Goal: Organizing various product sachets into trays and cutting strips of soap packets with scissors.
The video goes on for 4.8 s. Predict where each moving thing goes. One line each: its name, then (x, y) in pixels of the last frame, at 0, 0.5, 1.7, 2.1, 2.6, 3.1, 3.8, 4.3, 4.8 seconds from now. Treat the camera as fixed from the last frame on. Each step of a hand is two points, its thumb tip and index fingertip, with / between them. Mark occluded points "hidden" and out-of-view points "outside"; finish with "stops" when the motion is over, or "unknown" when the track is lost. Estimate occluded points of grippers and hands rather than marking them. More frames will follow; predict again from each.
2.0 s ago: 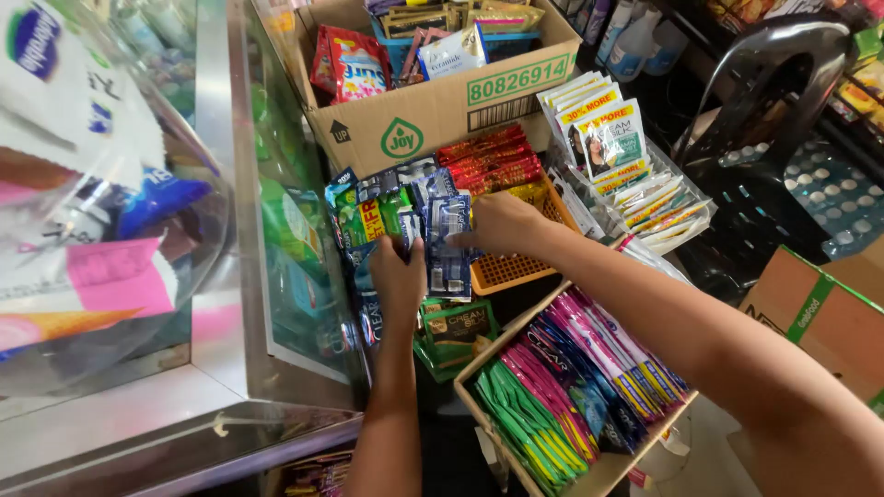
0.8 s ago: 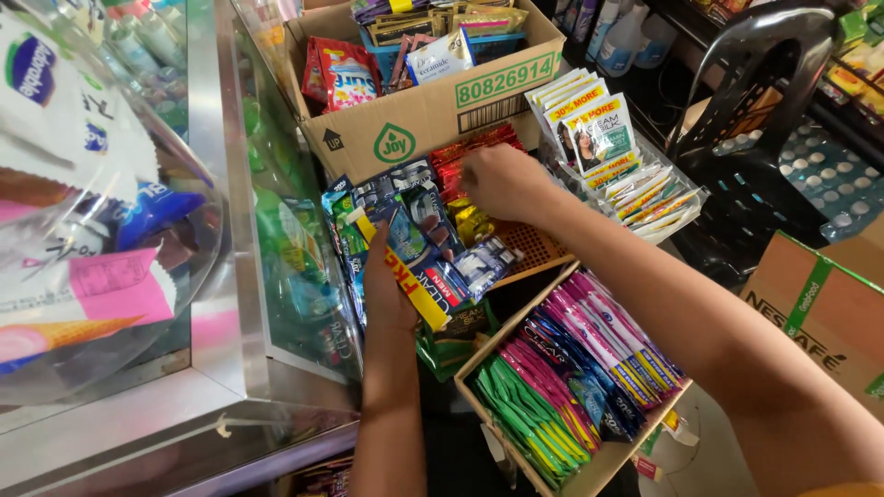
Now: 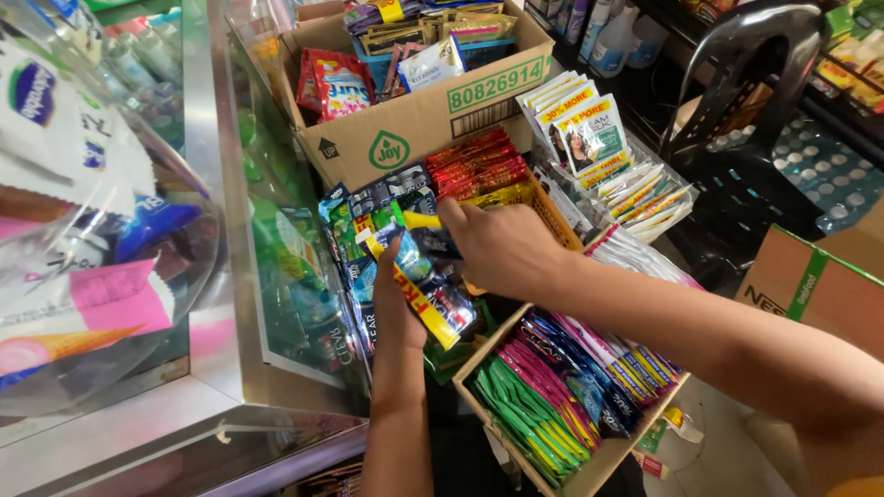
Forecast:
stack of dark blue Clear Men sachets: (425, 287) (415, 290) (413, 299) (414, 285) (424, 309) (414, 301) (411, 388) (408, 371) (418, 340)
left hand: (395, 241)/(419, 233) (350, 250)/(395, 238) (382, 257)/(398, 252) (356, 256)/(398, 237) (363, 250)/(422, 245) (368, 257)/(412, 247) (386, 339)/(404, 331) (390, 326)/(406, 333) (385, 302)/(412, 289)
right hand: (452, 247)/(448, 212) (405, 277)/(405, 255) (442, 230)/(445, 215) (410, 255)/(411, 257) (424, 221)/(433, 186) (457, 309)/(425, 298) (366, 270)/(386, 268) (380, 235)/(387, 224) (418, 304)/(441, 281)

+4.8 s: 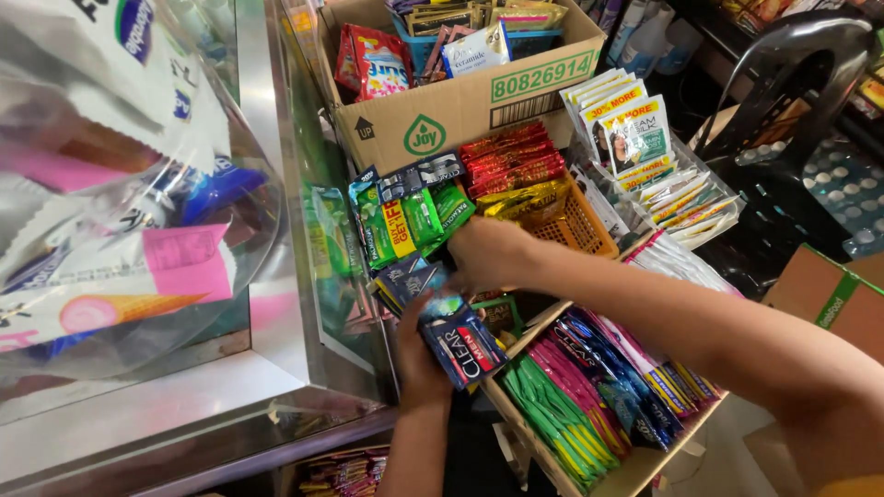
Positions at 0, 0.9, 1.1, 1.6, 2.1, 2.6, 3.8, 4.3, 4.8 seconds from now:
stack of dark blue Clear Men sachets: (453, 334) (466, 277) (483, 288) (444, 320) (440, 325) (493, 317) (638, 381) (657, 381) (656, 367)
left hand: (422, 292)/(449, 281) (415, 223)/(472, 229) (435, 257)/(470, 217) (428, 278)/(439, 264) (426, 285)/(441, 276) (461, 228)/(501, 245) (548, 365)/(576, 341) (574, 355)/(605, 329) (564, 379)/(601, 312)
right hand: (453, 297)/(477, 275) (511, 197)/(490, 196) (526, 218)/(500, 223) (389, 189)/(373, 174) (392, 182)/(395, 179) (535, 239)/(520, 230) (615, 415)/(644, 416) (621, 428)/(664, 363) (627, 402)/(658, 378)

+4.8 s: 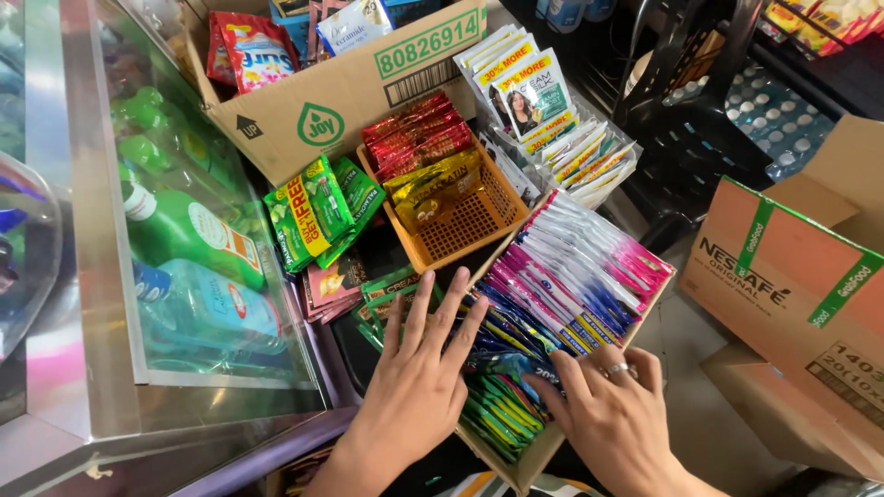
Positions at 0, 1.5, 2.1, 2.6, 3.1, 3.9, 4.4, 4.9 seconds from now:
stack of dark blue Clear Men sachets: (518, 352) (472, 373) stops
dark green Cream Silk sachets: (387, 304) (387, 304) (387, 304) (386, 306) (390, 296) (347, 247) (415, 206) (411, 213)
left hand: (461, 370)/(481, 295) (373, 320)/(348, 285) (385, 307)/(349, 322) (407, 311)/(361, 307) (410, 290)/(380, 283) (399, 233)/(367, 191) (351, 276)/(307, 243) (358, 272)/(292, 273)
right hand: (532, 382)/(561, 352) (519, 416)/(523, 356) (511, 364)/(511, 331) (490, 349)/(492, 343) (490, 356)/(491, 341) (434, 264)/(401, 134) (474, 200)/(471, 175) (475, 213)/(452, 173)

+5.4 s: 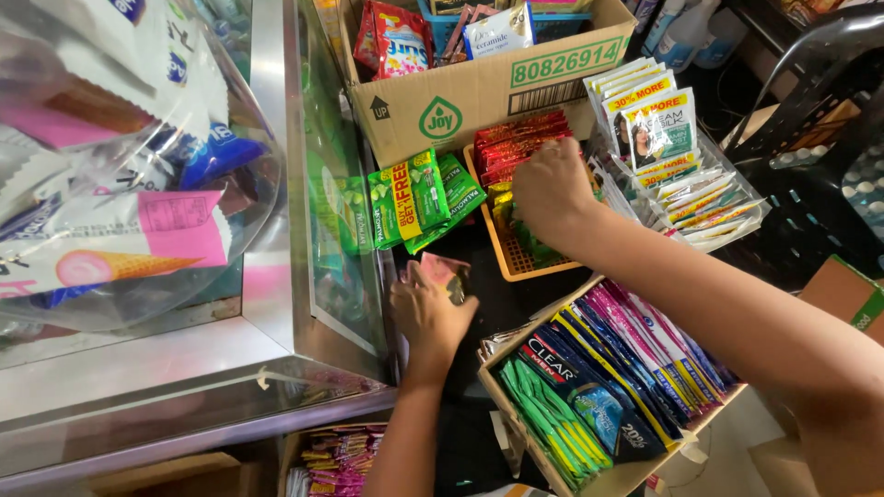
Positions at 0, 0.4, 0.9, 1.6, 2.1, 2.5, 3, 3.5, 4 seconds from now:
dark green Cream Silk sachets: (533, 242) (524, 200) stops
pink Cream Silk sachets: (445, 276) (468, 256) (570, 232) (558, 231) (560, 222) stops
green Palmolive sachet packs: (421, 199) (421, 199) (426, 198) (427, 214) (510, 117) (538, 148) (553, 160) stops
pink Palmolive sachet pack: hidden hidden hidden hidden (410, 210) (410, 210) (425, 202) (445, 219) (589, 108)
left hand: (471, 301)/(405, 261) (495, 289)/(433, 220) (420, 222)/(420, 227) (427, 218)/(403, 236) (504, 148)/(464, 131) (498, 138)/(473, 154) (465, 213)/(401, 172) (486, 225)/(421, 180) (584, 151)/(584, 69)
right hand: (529, 208)/(538, 189) (464, 272)/(448, 220) (593, 238)/(581, 211) (571, 248)/(592, 207) (584, 212)/(579, 104) (557, 219)/(562, 156) (666, 261)/(681, 193) (845, 310)/(842, 289) (818, 306)/(820, 291)

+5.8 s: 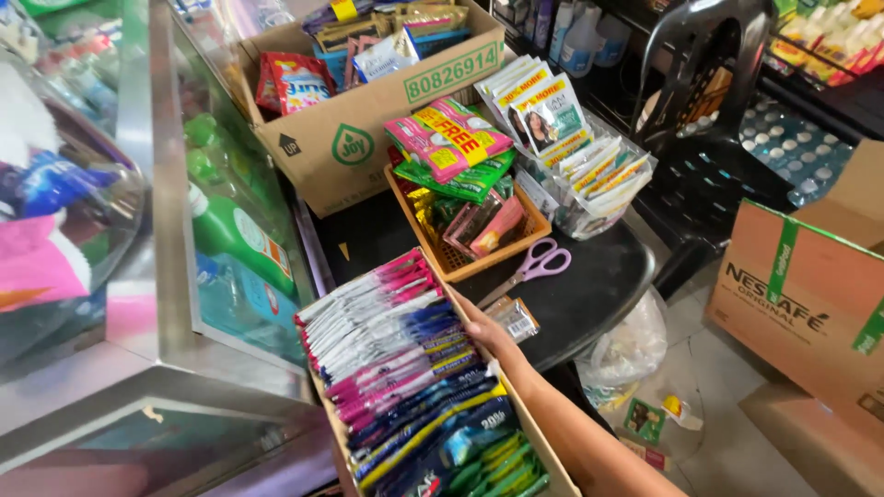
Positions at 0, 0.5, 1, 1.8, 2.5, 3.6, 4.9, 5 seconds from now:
cardboard tray of shampoo sachets: (421, 387) (407, 354) (370, 305) (353, 271) (342, 250) stops
pink Palmolive sachet pack: (449, 138) (449, 138) (449, 138) (449, 138) (449, 138) (449, 138) (419, 139) (414, 137)
white Dove sachets: (514, 320) (514, 320) (471, 317) (483, 343) (501, 343) (446, 341) (407, 350) (406, 353)
right hand: (477, 327)/(441, 284) (451, 289)/(438, 276) (475, 336)/(465, 310) (487, 338)/(490, 316) (507, 332)/(516, 320) (481, 322)/(476, 288) (444, 167)/(418, 121) (447, 154)/(417, 119)

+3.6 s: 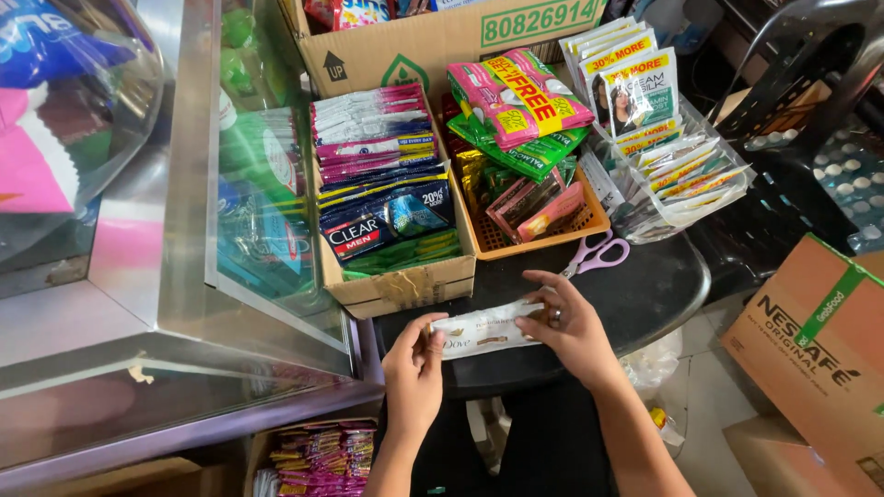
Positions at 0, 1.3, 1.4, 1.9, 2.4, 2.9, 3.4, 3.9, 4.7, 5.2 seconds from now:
green Palmolive sachet packs: (525, 149) (525, 149) (525, 149) (525, 149) (525, 149) (510, 126) (511, 118) (504, 110) (578, 360) (557, 354)
pink Palmolive sachet pack: (518, 97) (503, 96) (496, 92) (761, 221) (641, 307) stops
white Dove sachets: (488, 330) (438, 327) (434, 329) (442, 328) (429, 332) stops
left hand: (443, 330)/(443, 319) (444, 357)/(452, 339) (442, 357)/(450, 341) (465, 357)/(469, 352) (564, 235)/(517, 184) (547, 233)/(497, 182) (533, 229)/(498, 187) (535, 231)/(500, 180) (527, 215)/(532, 139) (543, 230)/(543, 178)
right hand: (526, 317)/(525, 277) (526, 134)/(512, 73) (531, 120)/(510, 71) (795, 197)/(858, 174) (677, 294)/(720, 286) (552, 189)/(515, 103) (560, 149)/(514, 98) (543, 116)/(524, 85) (598, 380)/(607, 348) (577, 380)/(579, 354)

